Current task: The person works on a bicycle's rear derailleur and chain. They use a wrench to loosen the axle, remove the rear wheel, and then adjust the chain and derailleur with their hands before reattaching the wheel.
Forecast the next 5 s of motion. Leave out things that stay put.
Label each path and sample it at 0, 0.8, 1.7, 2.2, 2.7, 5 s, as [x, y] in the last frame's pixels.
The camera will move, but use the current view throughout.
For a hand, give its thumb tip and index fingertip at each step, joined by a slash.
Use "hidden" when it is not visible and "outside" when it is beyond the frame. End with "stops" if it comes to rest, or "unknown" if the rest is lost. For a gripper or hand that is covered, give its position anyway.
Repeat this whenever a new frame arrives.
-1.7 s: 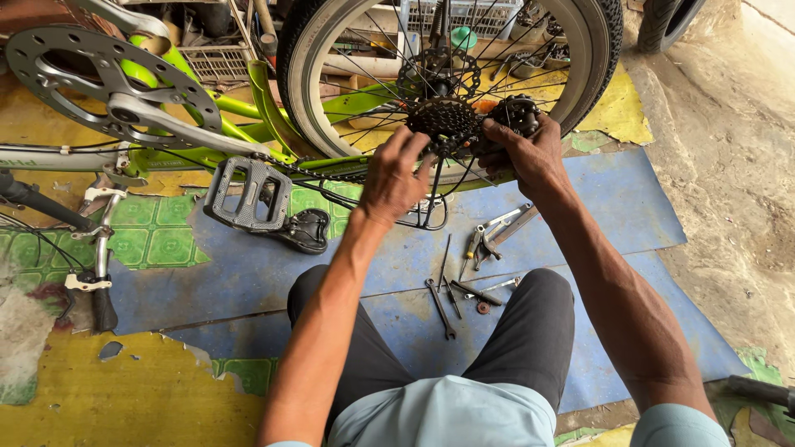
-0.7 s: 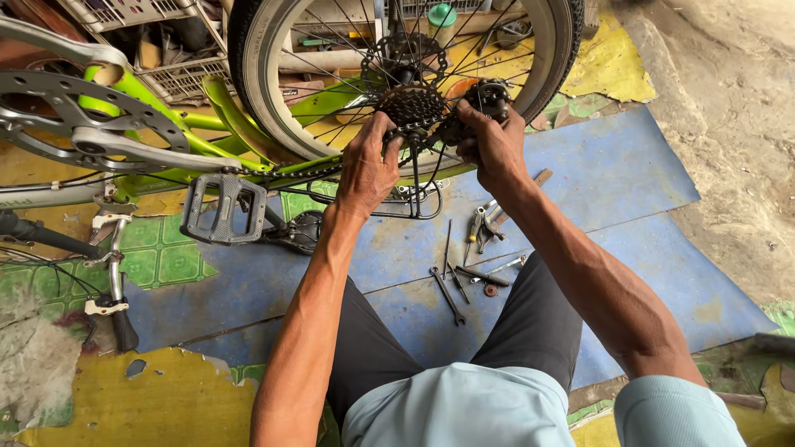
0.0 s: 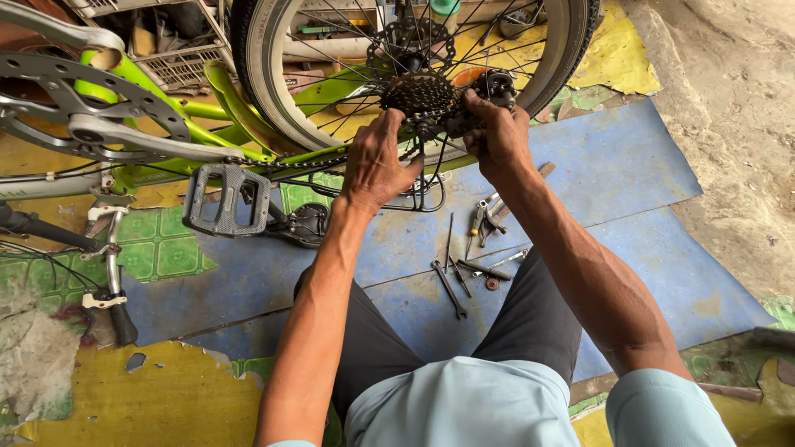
black rear derailleur: [482, 99] [475, 102] [474, 110] [472, 109] [468, 101] [485, 132]
bicycle chain: [304, 166] [306, 166] [299, 168] [297, 168] [300, 165] [236, 172]
left hand: [420, 154]/[403, 123] [423, 142]/[400, 127] [402, 140]/[390, 127] [399, 147]/[387, 108] [416, 144]/[391, 109] [360, 124]/[350, 126]
right hand: [469, 94]/[469, 102] [463, 95]/[459, 104] [457, 103]/[462, 114] stops

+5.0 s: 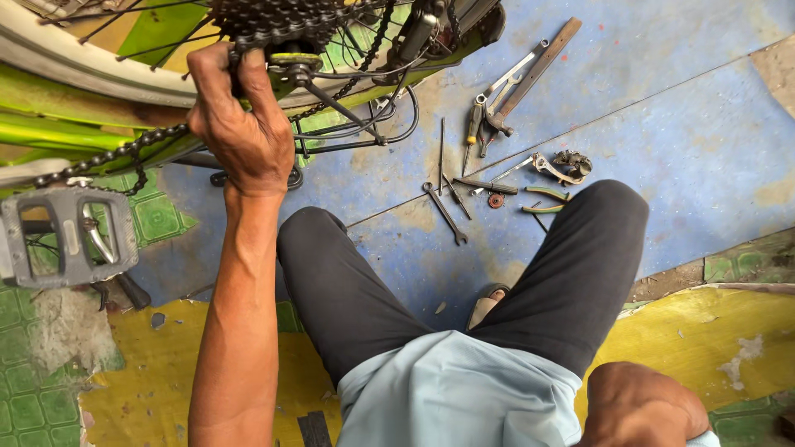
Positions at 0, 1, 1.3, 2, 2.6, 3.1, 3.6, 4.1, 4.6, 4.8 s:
bicycle chain: [124, 151] [155, 121] [143, 139] [192, 130] [253, 94] [279, 85] [285, 79] [280, 84] [269, 94] [270, 95]
thin round metal file: [441, 155] [430, 147] [440, 141] [401, 14] [295, 26] [299, 56] [335, 42] [324, 25] [297, 44] [292, 44]
left hand: [251, 51]/[240, 56] [281, 92]/[262, 86] [298, 74]/[280, 70] [344, 26]/[332, 35] outside outside outside outside [418, 1]/[402, 2] [420, 2]/[404, 0]

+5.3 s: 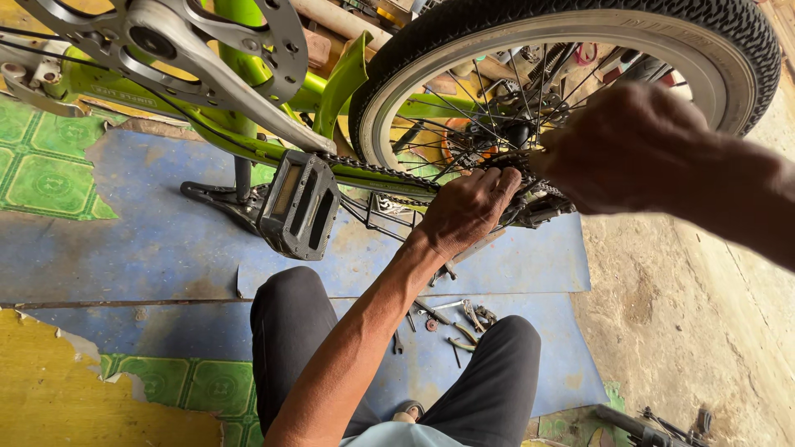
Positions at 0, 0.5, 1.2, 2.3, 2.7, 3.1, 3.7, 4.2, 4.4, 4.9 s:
bicycle chain: [390, 173] [391, 173] [375, 169] [581, 200] stops
thin round metal file: [530, 185] [536, 181] hidden hidden [434, 197] [416, 174] [412, 171] [408, 167] stops
left hand: [511, 187]/[506, 182] [507, 193]/[512, 182] [507, 188]/[500, 181] [439, 146]/[411, 121] [429, 194]/[420, 162] [372, 172]/[362, 167] [379, 159]/[364, 151] [376, 153]/[362, 148] stops
right hand: [578, 161]/[589, 146] [590, 164]/[594, 148] [494, 145]/[498, 117] [356, 153]/[380, 128] [423, 230]/[454, 217] [413, 204]/[419, 193] [417, 206]/[419, 196] stops

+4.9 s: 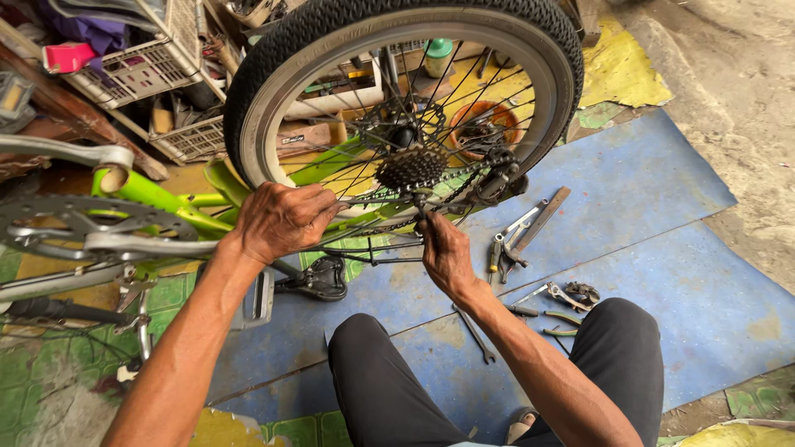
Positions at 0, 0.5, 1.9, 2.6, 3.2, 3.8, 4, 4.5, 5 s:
thin round metal file: [370, 201] [371, 218] [396, 237] [388, 230] [388, 226] [383, 224] [387, 231] [389, 232] [387, 226]
left hand: [336, 209]/[323, 210] [341, 233]/[328, 240] [390, 273]/[389, 274] [375, 254]/[371, 260] [376, 249]/[365, 258] [374, 248]/[364, 257] [375, 266]/[366, 273] [379, 260]/[368, 268] [374, 245]/[365, 244]

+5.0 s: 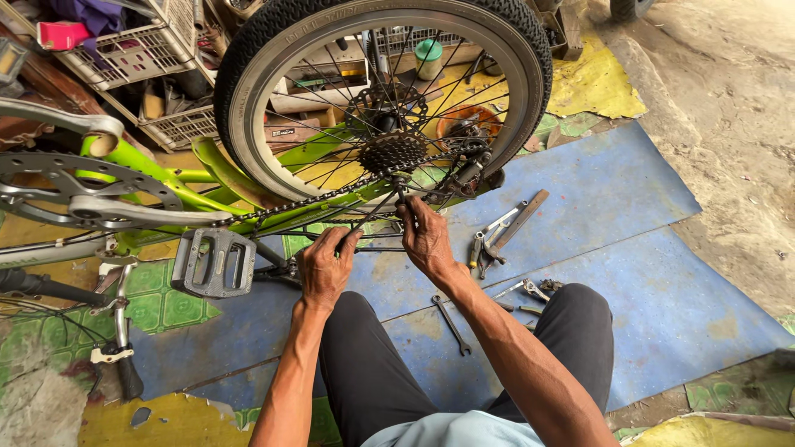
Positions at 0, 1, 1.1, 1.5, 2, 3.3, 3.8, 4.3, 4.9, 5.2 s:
black rear derailleur: [467, 169] [467, 169] [467, 169] [467, 169] [467, 169] [467, 169] [467, 169] [473, 170] [483, 167] [493, 148]
thin round metal file: [370, 215] [364, 205] [364, 205] [353, 205] hidden [376, 211] [379, 211] [378, 210] [384, 204] [385, 204]
left hand: [357, 232]/[348, 231] [347, 221]/[335, 217] [345, 218]/[334, 213] [338, 217]/[316, 210] [335, 216]/[307, 207] [364, 227]/[347, 235] [365, 229]/[350, 235] [368, 226]/[354, 236] [371, 221]/[358, 228] [373, 221]/[360, 229]
right hand: [402, 207]/[403, 207] [402, 207]/[403, 206] [402, 206]/[403, 205] [397, 209]/[397, 202] [389, 210]/[391, 194] [404, 206]/[405, 209] [447, 212]/[449, 201] [469, 173]/[493, 164] [483, 155]/[486, 149] [497, 136]/[496, 133]

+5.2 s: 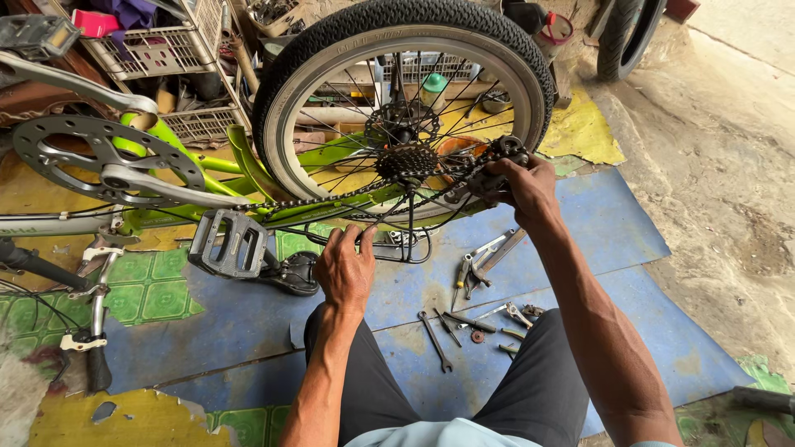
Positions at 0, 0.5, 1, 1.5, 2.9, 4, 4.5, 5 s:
black rear derailleur: [496, 168] [474, 155] [475, 154] [483, 175] [487, 202] [481, 226] [491, 209] [485, 166]
bicycle chain: [335, 197] [334, 199] [327, 201] [328, 200] [332, 198] [336, 200] [329, 199] [319, 187]
left hand: [373, 229]/[359, 236] [375, 228]/[362, 235] [379, 229]/[358, 212] [382, 228]/[353, 203] [383, 228]/[353, 186] [377, 230]/[353, 191] stops
right hand: [495, 163]/[494, 160] [468, 156]/[478, 142] [470, 153]/[482, 139] [482, 167]/[491, 157] [490, 178]/[492, 179] [489, 178]/[487, 214] [493, 167]/[502, 195] [493, 110]/[521, 151]

